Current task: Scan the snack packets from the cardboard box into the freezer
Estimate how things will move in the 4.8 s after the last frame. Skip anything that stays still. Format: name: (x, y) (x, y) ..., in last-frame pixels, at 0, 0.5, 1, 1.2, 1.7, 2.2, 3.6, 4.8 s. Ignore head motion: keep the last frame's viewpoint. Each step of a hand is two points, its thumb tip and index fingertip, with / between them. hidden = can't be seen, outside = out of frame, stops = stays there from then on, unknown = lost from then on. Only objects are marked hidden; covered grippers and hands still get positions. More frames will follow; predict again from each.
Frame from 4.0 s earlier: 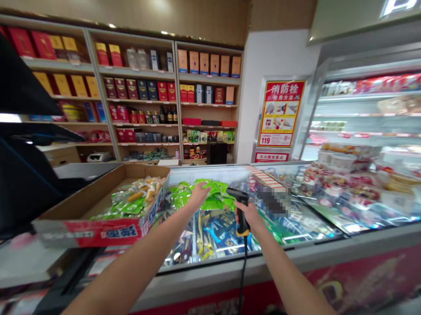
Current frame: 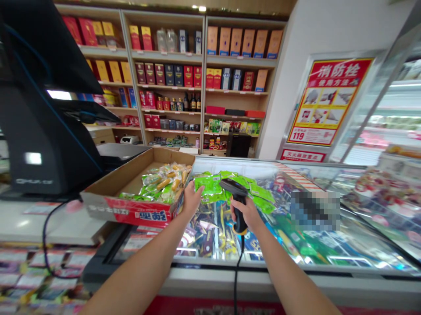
black and yellow barcode scanner: (238, 201) (250, 196) (270, 197) (255, 197) (238, 196) (238, 195) (229, 212) (283, 204)
green snack packet: (207, 185) (215, 181) (233, 180) (231, 181) hidden hidden hidden hidden
green snack packet: hidden hidden hidden hidden hidden (166, 184) hidden (252, 184)
left hand: (205, 186)/(201, 183) (214, 184)/(209, 180) (233, 181)/(229, 180) (226, 180)/(223, 177) (167, 193)/(161, 186) (169, 180)/(163, 180) unknown
right hand: (230, 200)/(233, 207) (242, 191)/(243, 196) (260, 192)/(263, 200) (246, 190)/(248, 197) (230, 194)/(231, 194) (231, 193)/(232, 194) (223, 211)/(222, 213) (272, 196)/(275, 206)

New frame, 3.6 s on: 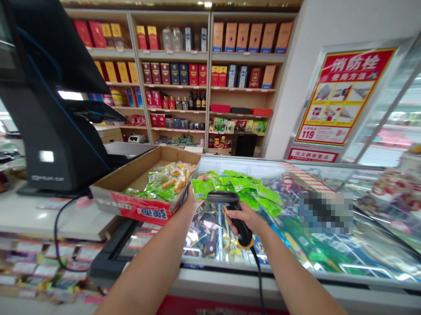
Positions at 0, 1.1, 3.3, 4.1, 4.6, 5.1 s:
black and yellow barcode scanner: (234, 213) (291, 206) (234, 198) (235, 200) (232, 202) (241, 193)
green snack packet: hidden hidden (164, 152) (207, 177) (212, 178) (217, 182)
right hand: (226, 212)/(225, 213) (279, 198)/(282, 208) (227, 196)/(228, 199) (228, 198)/(229, 199) (224, 202)/(228, 205) (233, 191)/(233, 192)

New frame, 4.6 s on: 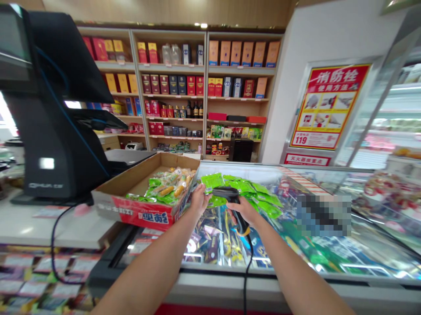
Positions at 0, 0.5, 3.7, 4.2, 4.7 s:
black and yellow barcode scanner: (233, 205) (241, 196) (228, 212) (236, 200) (242, 189)
right hand: (225, 205)/(229, 208) (233, 194)/(233, 195) (222, 214)/(221, 216) (229, 198)/(228, 200) (233, 185)/(236, 192)

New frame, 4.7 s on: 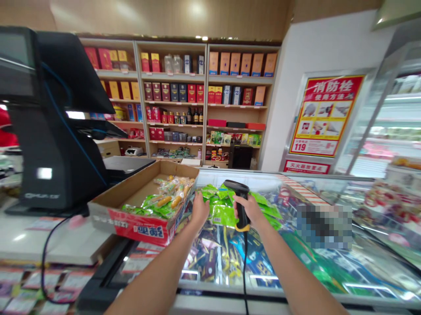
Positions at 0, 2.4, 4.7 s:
black and yellow barcode scanner: (241, 201) (237, 208) (235, 208)
left hand: (210, 200)/(209, 193) (202, 195)/(198, 191) (168, 204)/(169, 199)
right hand: (231, 197)/(235, 204) (230, 206)/(230, 208) (227, 207)/(229, 211)

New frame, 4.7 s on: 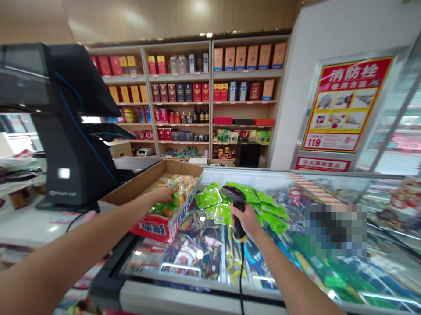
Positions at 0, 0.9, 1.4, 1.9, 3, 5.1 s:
green snack packet: hidden (173, 195) (191, 168) (211, 192) (215, 193) (212, 197)
left hand: (173, 202)/(173, 197) (173, 197)/(171, 191) (184, 171)/(183, 172) (204, 196)/(205, 197) (207, 192)/(209, 192) (180, 173)/(178, 175)
right hand: (229, 206)/(231, 210) (228, 207)/(232, 210) (231, 205)/(232, 209) (228, 210)/(231, 213) (236, 200)/(237, 204) (233, 203)/(235, 206)

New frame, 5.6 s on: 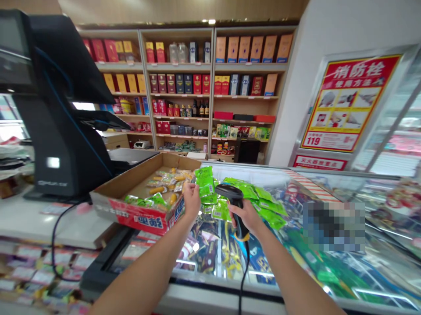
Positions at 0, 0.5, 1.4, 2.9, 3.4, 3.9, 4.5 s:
black and yellow barcode scanner: (236, 205) (234, 207) (239, 202) (237, 202) (235, 205) (232, 211) (231, 215)
green snack packet: (205, 182) (208, 185) (213, 190) hidden hidden hidden hidden
green snack packet: hidden hidden hidden (200, 168) (205, 185) (200, 193) (198, 192)
right hand: (226, 207)/(228, 208) (225, 208)/(229, 215) (230, 199)/(232, 203) (229, 200)/(231, 205) (227, 206)/(228, 207) (225, 215)/(224, 215) (224, 222)/(226, 221)

